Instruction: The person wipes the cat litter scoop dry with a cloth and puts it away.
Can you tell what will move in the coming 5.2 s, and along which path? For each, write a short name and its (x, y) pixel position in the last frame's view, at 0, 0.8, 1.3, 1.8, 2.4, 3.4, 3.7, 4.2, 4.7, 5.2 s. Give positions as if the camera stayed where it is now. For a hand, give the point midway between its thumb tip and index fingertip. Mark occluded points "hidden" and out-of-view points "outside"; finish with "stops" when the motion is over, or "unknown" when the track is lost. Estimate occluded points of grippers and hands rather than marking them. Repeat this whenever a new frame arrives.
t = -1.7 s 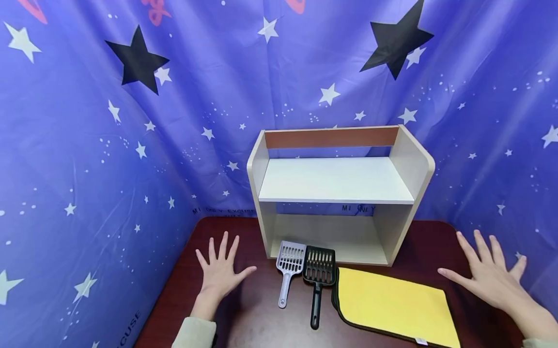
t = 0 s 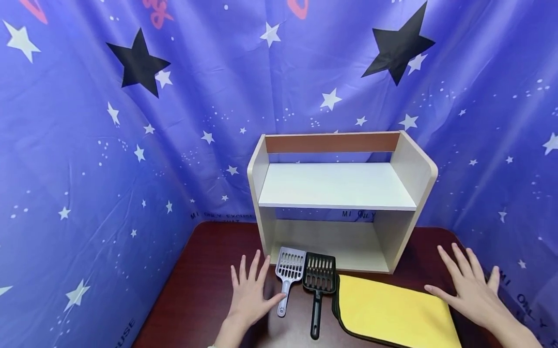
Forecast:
yellow cloth with black trim: (395, 313) (395, 313) (395, 313) (395, 313) (395, 313) (395, 313) (394, 312) (393, 312) (381, 303) (379, 307)
left hand: (282, 276) (305, 298) (313, 301) (317, 304) (317, 312) (321, 316) (315, 315) (312, 315) (307, 314) (307, 313)
right hand: (439, 266) (425, 278) (417, 285) (416, 286) (416, 287) (410, 295) (413, 302) (410, 297) (401, 289) (393, 289)

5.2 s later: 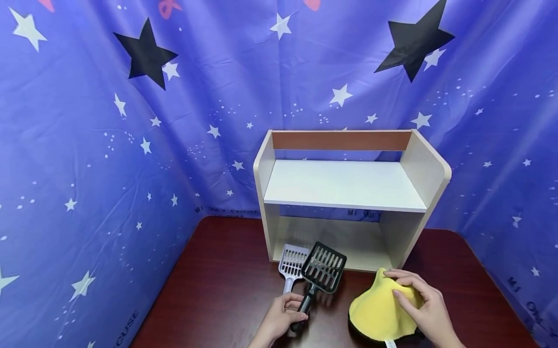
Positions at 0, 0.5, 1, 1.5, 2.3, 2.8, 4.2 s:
black litter scoop: (319, 278) (316, 276) (321, 270) (331, 272) (344, 278) (345, 275) (339, 275)
yellow cloth with black trim: (384, 309) (378, 309) (378, 306) (378, 296) (369, 284) (368, 277) (361, 274)
left hand: (310, 312) (303, 307) (303, 296) (306, 291) (320, 295) (321, 293) (316, 293)
right hand: (399, 292) (389, 283) (379, 283) (375, 270) (366, 267) (378, 251) (378, 254)

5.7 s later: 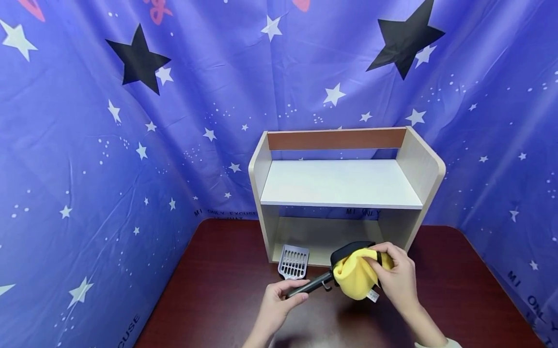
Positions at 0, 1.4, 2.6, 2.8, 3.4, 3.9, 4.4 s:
black litter scoop: (336, 272) (335, 272) (326, 273) (327, 278) (336, 292) stops
yellow cloth with black trim: (358, 272) (357, 270) (381, 266) (386, 259) (371, 266) (362, 274) (366, 275)
left hand: (312, 291) (314, 290) (296, 290) (294, 290) (300, 297) (298, 294) (296, 290)
right hand: (372, 256) (369, 257) (399, 246) (403, 243) (371, 253) (356, 272) (366, 271)

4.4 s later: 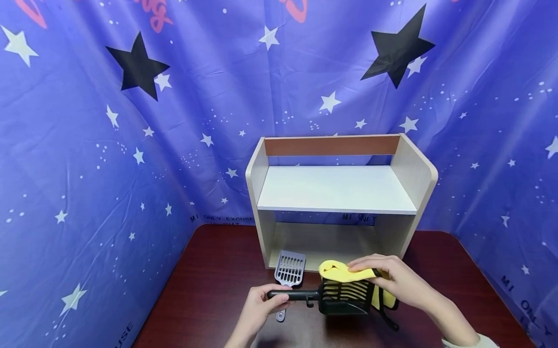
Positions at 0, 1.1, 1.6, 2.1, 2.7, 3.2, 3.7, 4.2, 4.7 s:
black litter scoop: (330, 297) (333, 302) (328, 295) (321, 287) (316, 280) (318, 275) (321, 274) (323, 277) (324, 278)
yellow cloth with black trim: (362, 278) (360, 282) (360, 286) (365, 292) (367, 293) (365, 294) (367, 286) (363, 274) (360, 268)
left hand: (292, 295) (294, 300) (289, 295) (283, 289) (280, 287) (284, 285) (293, 295) (306, 306) (314, 311)
right hand: (362, 275) (365, 267) (363, 274) (373, 274) (380, 275) (376, 276) (379, 269) (376, 265) (372, 265)

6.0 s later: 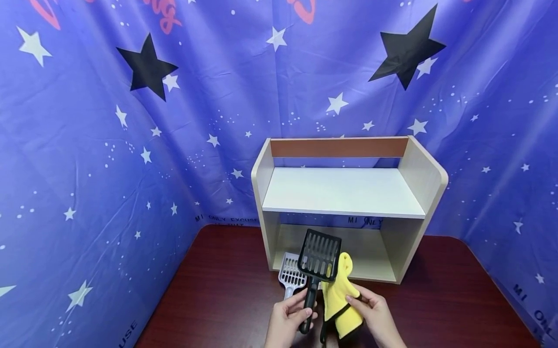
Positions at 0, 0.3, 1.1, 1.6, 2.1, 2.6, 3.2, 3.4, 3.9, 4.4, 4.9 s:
black litter scoop: (316, 269) (316, 266) (321, 272) (327, 282) (324, 272) (323, 269) (322, 266) (319, 269) (328, 282) (326, 272) (317, 257)
yellow cloth with black trim: (341, 297) (334, 300) (353, 295) (361, 289) (351, 295) (347, 296) (339, 305) (348, 305) (365, 285) (355, 296) (364, 303)
left hand: (315, 302) (316, 300) (316, 306) (321, 314) (321, 307) (322, 303) (321, 299) (317, 302) (323, 317) (322, 306) (314, 293)
right hand: (348, 294) (340, 295) (362, 286) (367, 281) (358, 289) (356, 292) (346, 295) (360, 291) (373, 274) (363, 289) (376, 294)

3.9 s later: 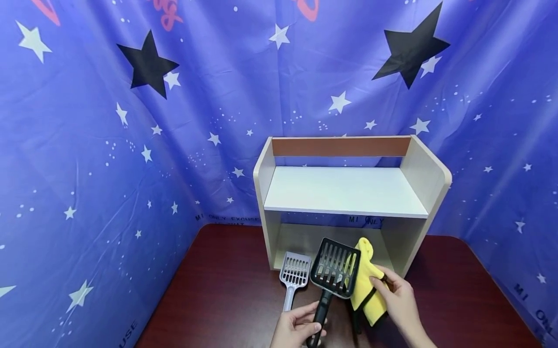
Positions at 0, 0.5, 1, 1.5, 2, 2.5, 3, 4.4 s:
black litter scoop: (330, 281) (328, 272) (319, 257) (303, 220) (290, 183) (289, 174) (289, 177) (287, 185)
yellow cloth with black trim: (367, 284) (358, 296) (367, 303) (379, 305) (384, 308) (388, 310) (390, 311) (387, 314)
left hand: (325, 316) (324, 306) (316, 292) (301, 256) (289, 217) (288, 199) (288, 199) (282, 202)
right hand: (375, 274) (366, 288) (379, 293) (393, 298) (398, 302) (402, 303) (404, 306) (400, 309)

